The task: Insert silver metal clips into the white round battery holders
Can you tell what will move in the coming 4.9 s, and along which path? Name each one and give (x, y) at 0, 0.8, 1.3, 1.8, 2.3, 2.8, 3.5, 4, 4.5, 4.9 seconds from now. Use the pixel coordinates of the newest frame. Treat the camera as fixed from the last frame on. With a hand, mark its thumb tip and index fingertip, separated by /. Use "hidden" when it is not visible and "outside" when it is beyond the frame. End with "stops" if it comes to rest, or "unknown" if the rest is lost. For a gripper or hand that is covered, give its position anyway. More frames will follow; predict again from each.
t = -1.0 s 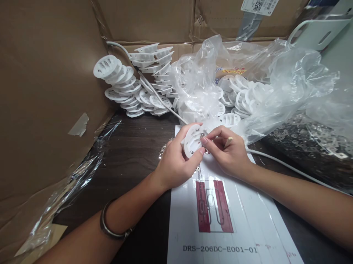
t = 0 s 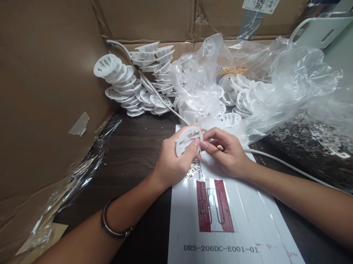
white round battery holder: (188, 140) (181, 137) (182, 137) (183, 137) stops
thin wooden stick: hidden (244, 144) (231, 143) (231, 143) (230, 142) (230, 144) (229, 144) (230, 145) (230, 145) (236, 142)
left hand: (200, 141)/(202, 132) (191, 135)/(194, 131) (192, 135)/(194, 129) (192, 137)/(195, 131) (192, 138)/(195, 132) (191, 139)/(195, 131) (190, 138)/(193, 130) (191, 139)/(194, 130) (189, 138)/(192, 130) (194, 138)/(195, 129)
right hand: (200, 146)/(203, 148) (212, 134)/(203, 143) (204, 138)/(198, 138) (204, 137)/(199, 138) (203, 138)/(198, 139) (203, 138)/(199, 140) (201, 141)/(198, 144) (203, 140)/(199, 143) (202, 140)/(198, 144) (210, 133)/(201, 134)

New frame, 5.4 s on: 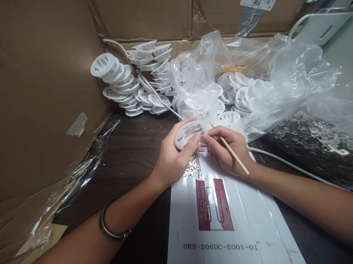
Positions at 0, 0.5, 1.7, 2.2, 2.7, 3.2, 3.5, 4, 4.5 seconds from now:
white round battery holder: (190, 136) (195, 133) (190, 134) (190, 134) (187, 133) (189, 133) (188, 133) (186, 131) (183, 130)
thin wooden stick: (229, 149) (235, 145) (225, 147) (225, 148) (224, 146) (222, 148) (221, 147) (229, 146) (216, 146)
left hand: (200, 135)/(196, 122) (206, 143)/(195, 123) (201, 145)/(192, 120) (201, 144)/(192, 121) (200, 142)/(188, 121) (201, 144)/(190, 121) (201, 142)/(189, 120) (199, 141)/(186, 120) (197, 138)/(182, 117)
right hand: (200, 139)/(204, 143) (210, 137)/(210, 135) (203, 143)/(205, 143) (203, 141)/(206, 142) (204, 138)/(207, 141) (202, 141)/(204, 141) (204, 136)/(206, 139) (208, 132)/(209, 131) (206, 139)/(204, 125)

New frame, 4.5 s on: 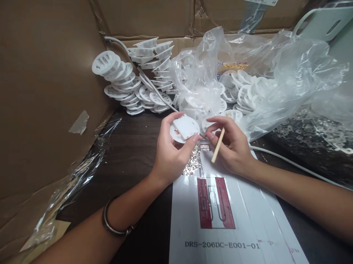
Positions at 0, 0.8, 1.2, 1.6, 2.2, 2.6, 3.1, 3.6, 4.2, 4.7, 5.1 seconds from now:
white round battery holder: (185, 128) (191, 130) (191, 130) (192, 131) (192, 131) (191, 131) (191, 131) (186, 130) (177, 125) stops
thin wooden stick: (218, 144) (208, 136) (209, 137) (209, 138) (212, 136) (211, 136) (209, 136) (210, 118) (214, 154) (214, 154) (208, 155)
left hand: (198, 136)/(184, 115) (207, 144)/(191, 117) (208, 145)/(191, 116) (209, 146)/(191, 117) (211, 141)/(193, 117) (210, 141)/(192, 118) (206, 142)/(195, 119) (201, 137)/(189, 117) (186, 124)/(176, 113) stops
right hand: (207, 137)/(206, 123) (208, 140)/(216, 136) (208, 140)/(215, 138) (208, 139)/(217, 139) (208, 138)/(217, 135) (206, 138)/(214, 134) (201, 138)/(209, 137) (205, 130)/(217, 125) (201, 149)/(197, 150) (201, 150)/(199, 151) (204, 149)/(201, 149)

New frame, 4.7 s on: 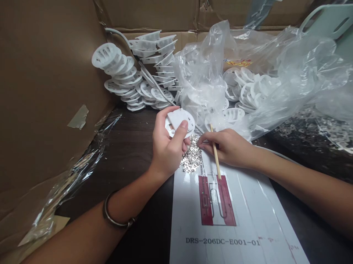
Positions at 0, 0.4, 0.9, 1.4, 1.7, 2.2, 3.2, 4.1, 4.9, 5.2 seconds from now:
white round battery holder: (180, 122) (180, 123) (181, 123) (182, 124) (183, 127) (188, 128) (195, 121) (199, 124) (200, 119) (200, 119)
thin wooden stick: (216, 152) (210, 152) (273, 158) (292, 155) (275, 177) (229, 146) (231, 144) (237, 145) (232, 143) (233, 144)
left hand: (189, 122)/(180, 110) (190, 122)/(180, 111) (190, 123)/(182, 111) (191, 123)/(181, 111) (192, 120)/(184, 113) (199, 124)/(192, 115) (201, 130)/(191, 107) (192, 125)/(190, 108) (201, 133)/(194, 108) (202, 133)/(195, 109)
right hand: (203, 147)/(200, 148) (206, 146)/(203, 146) (258, 152)/(258, 151) (282, 145)/(276, 143) (246, 159)/(251, 163) (197, 131)/(203, 140) (200, 129)/(200, 138) (207, 125)/(207, 138) (207, 123)/(204, 123) (208, 123)/(205, 123)

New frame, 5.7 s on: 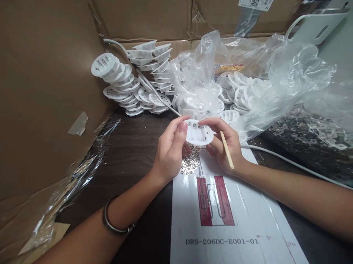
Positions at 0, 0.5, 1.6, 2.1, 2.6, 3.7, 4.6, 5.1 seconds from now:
white round battery holder: (197, 133) (190, 127) (98, 30) (110, 43) hidden (110, 49) stops
thin wooden stick: (227, 150) (232, 146) (226, 153) (223, 156) (223, 162) (232, 123) (231, 144) (208, 160)
white round battery holder: (229, 116) (229, 116) (229, 116) (229, 116) (229, 116) (232, 116) (175, 112) (176, 127)
left hand: (182, 123)/(192, 119) (182, 121)/(188, 116) (91, 46)/(79, 30) (97, 38)/(85, 32) unknown
right hand: (202, 133)/(201, 126) (205, 128)/(200, 116) (200, 128)/(192, 132) (199, 131)/(192, 134) (197, 138)/(192, 141) (238, 112)/(235, 118) (204, 139)/(198, 137) (197, 154)/(190, 151)

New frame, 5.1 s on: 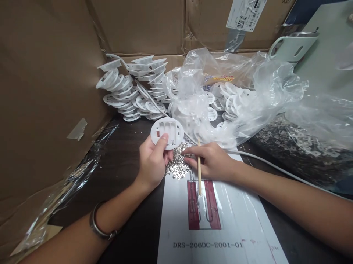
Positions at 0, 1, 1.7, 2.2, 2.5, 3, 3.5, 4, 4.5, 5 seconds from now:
thin wooden stick: (199, 165) (202, 162) (208, 154) (207, 152) (208, 155) (206, 158) (208, 160) (209, 160) (209, 162) (208, 159)
white round battery holder: (167, 133) (170, 135) (170, 140) (173, 147) (175, 149) (178, 152) (176, 151) (179, 155) stops
small silver metal clip: hidden (186, 150) (187, 143) (189, 140) (187, 139) (185, 139) (185, 140) (189, 146) stops
left hand: (170, 133)/(169, 145) (172, 135)/(172, 146) (173, 136)/(174, 141) (177, 141)/(181, 135) (178, 141)/(182, 140) (188, 145)/(187, 142) (187, 144)/(185, 140) (188, 150)/(188, 146) stops
right hand: (188, 159)/(182, 156) (189, 154)/(187, 154) (195, 143)/(189, 144) (194, 143)/(191, 142) (196, 144)/(189, 142) (194, 146)/(185, 141) (196, 146)/(184, 137) (191, 147)/(193, 148) (192, 148)/(195, 151) (192, 149)/(197, 152)

